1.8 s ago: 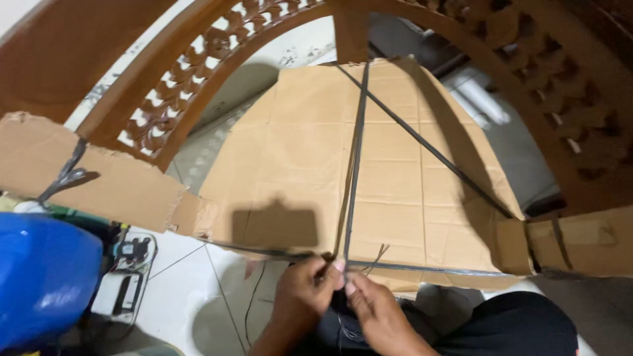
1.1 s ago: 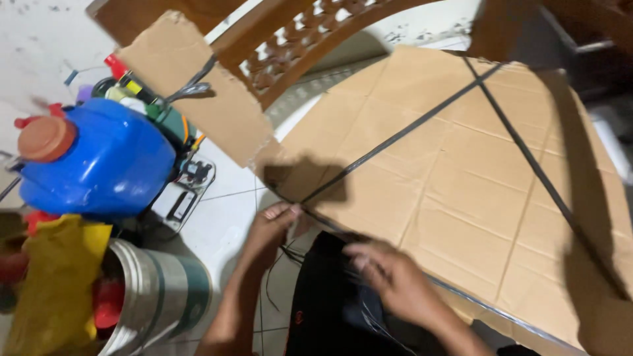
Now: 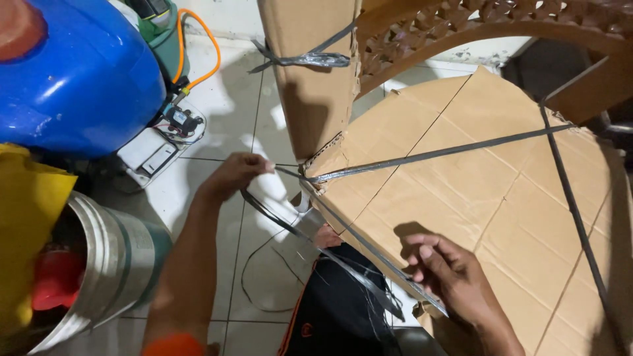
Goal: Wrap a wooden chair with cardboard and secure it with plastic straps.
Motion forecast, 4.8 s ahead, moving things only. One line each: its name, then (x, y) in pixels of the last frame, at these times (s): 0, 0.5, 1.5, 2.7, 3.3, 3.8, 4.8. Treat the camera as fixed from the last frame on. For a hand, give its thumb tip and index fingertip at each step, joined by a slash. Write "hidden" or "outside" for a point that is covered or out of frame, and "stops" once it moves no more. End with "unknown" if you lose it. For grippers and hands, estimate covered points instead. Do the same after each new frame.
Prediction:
long dark gray plastic strap: (297, 176) (300, 168) (292, 159) (290, 148) (278, 139) (260, 149) (202, 173)
left hand: (274, 167)/(270, 174) (283, 134)/(271, 137) (255, 99)/(258, 117) (248, 119)/(252, 123) (256, 116)/(261, 118) (219, 122)/(228, 136) (129, 108)/(124, 103)
right hand: (423, 250)/(405, 243) (382, 150)/(374, 143) (364, 161)/(362, 152) (339, 183)/(334, 174) (301, 181)/(345, 154) (299, 178)/(343, 156) (292, 179)/(339, 153)

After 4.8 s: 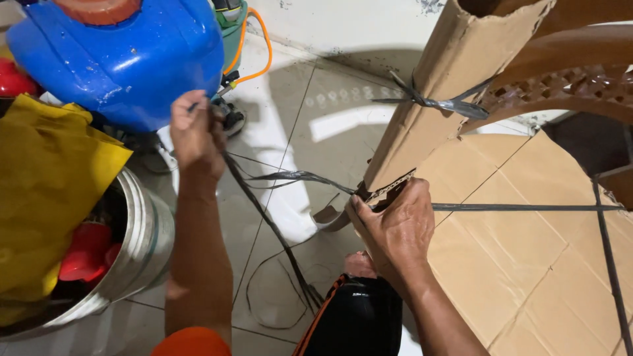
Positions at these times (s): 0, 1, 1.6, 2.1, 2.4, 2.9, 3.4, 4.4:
long dark gray plastic strap: (259, 179) (309, 193) (338, 184) (424, 167) (412, 169) (421, 168) (451, 184) (520, 264)
left hand: (201, 99)/(197, 93) (292, 161)/(302, 163) (344, 148)/(351, 163) (387, 134)/(386, 140) (361, 129)/(359, 132) (373, 131)/(368, 132) (328, 150)/(322, 147) (508, 295)/(504, 290)
right hand: (350, 205)/(403, 191) (355, 204)/(405, 189) (352, 203)/(403, 192) (360, 205)/(410, 178) (446, 187)/(457, 190) (449, 173)/(441, 175) (499, 208)/(503, 212) outside

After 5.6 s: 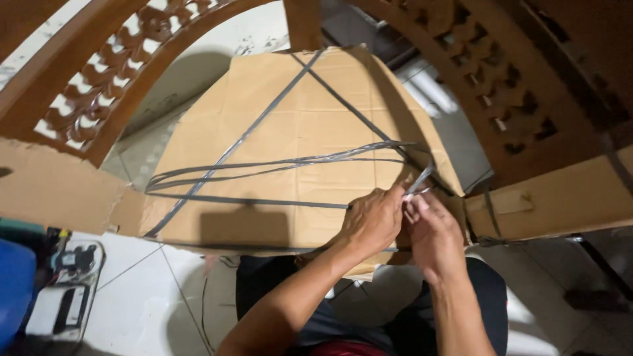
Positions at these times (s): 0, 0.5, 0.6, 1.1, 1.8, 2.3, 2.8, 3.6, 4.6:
long dark gray plastic strap: (307, 161) (345, 193) (347, 182) (366, 188) (394, 228) (353, 229) (332, 203) (363, 176) (377, 176)
left hand: (402, 203)/(400, 199) (403, 219)/(408, 216) (397, 224)/(409, 219) (419, 250)/(427, 246) (422, 267)/(423, 261) (406, 237)/(404, 245) (359, 151)/(374, 163) (424, 162)/(415, 168) (435, 175)/(433, 175)
right hand: (418, 197)/(413, 187) (559, 206)/(542, 163) (584, 225)/(572, 166) (544, 223)/(580, 202) outside outside (545, 290)/(532, 248) (498, 279)/(489, 265) (480, 179)/(482, 176)

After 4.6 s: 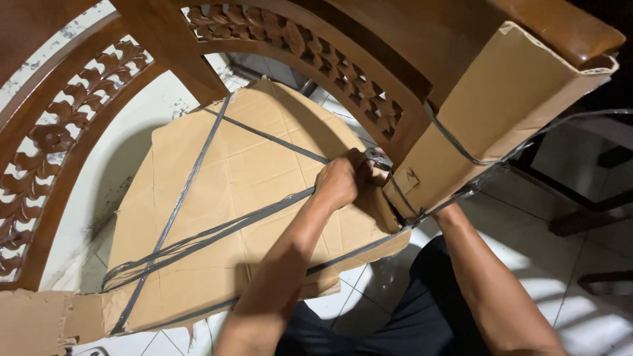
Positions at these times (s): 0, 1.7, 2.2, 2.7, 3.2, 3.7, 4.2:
long dark gray plastic strap: (309, 193) (451, 317) (427, 301) outside (372, 301) (260, 266) (187, 277)
left hand: (354, 173)/(355, 173) (450, 307)/(447, 305) (441, 351)/(422, 345) outside/(391, 348) (276, 283)/(282, 297) (92, 277)/(137, 277) outside/(33, 295)

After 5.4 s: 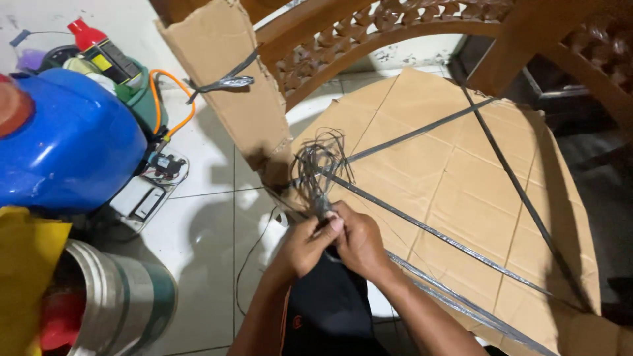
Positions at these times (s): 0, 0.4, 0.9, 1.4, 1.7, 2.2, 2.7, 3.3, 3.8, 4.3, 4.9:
long dark gray plastic strap: (321, 188) (269, 200) (260, 216) (268, 217) (249, 232) (243, 242) (232, 234) (243, 208) (246, 218) (249, 256) (233, 195)
left hand: (345, 218)/(343, 222) (203, 187)/(219, 187) (155, 213)/(159, 214) (254, 226)/(252, 230) (200, 218)/(200, 219) (181, 218)/(185, 227) (193, 211)/(184, 230) (230, 188)/(245, 196) (232, 192)/(243, 206) (251, 220)/(246, 236) (223, 200)/(231, 215)
right hand: (330, 219)/(329, 223) (306, 224)/(302, 226) (294, 226)/(290, 230) (288, 234)/(286, 240) (281, 249)/(281, 255) (285, 227)/(279, 233) (262, 213)/(258, 223) (246, 213)/(249, 220) (264, 224)/(257, 211) (229, 247)/(230, 213) (243, 160)/(244, 182)

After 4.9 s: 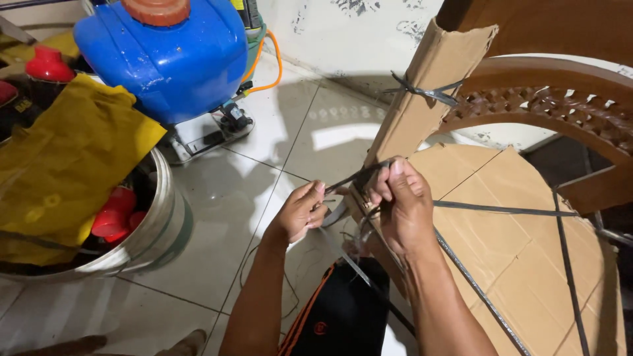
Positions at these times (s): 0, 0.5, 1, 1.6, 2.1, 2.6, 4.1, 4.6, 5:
long dark gray plastic strap: (346, 183) (341, 175) (339, 178) (319, 183) (341, 195) (339, 185) (401, 152) (417, 170) (418, 182)
left hand: (320, 181)/(319, 197) (320, 172)/(339, 184) (326, 187)/(335, 209) (303, 184)/(314, 197) (340, 155)/(343, 171) (353, 163)/(357, 157) (355, 173)/(364, 162) (386, 169)/(383, 165) (366, 167)/(363, 153)
right hand: (395, 161)/(380, 179) (391, 145)/(375, 161) (387, 131)/(371, 147) (413, 198)/(399, 200) (429, 250)/(416, 251) (436, 263)/(422, 260) (417, 152)/(419, 144) (440, 178)/(439, 173) (439, 196)/(434, 190)

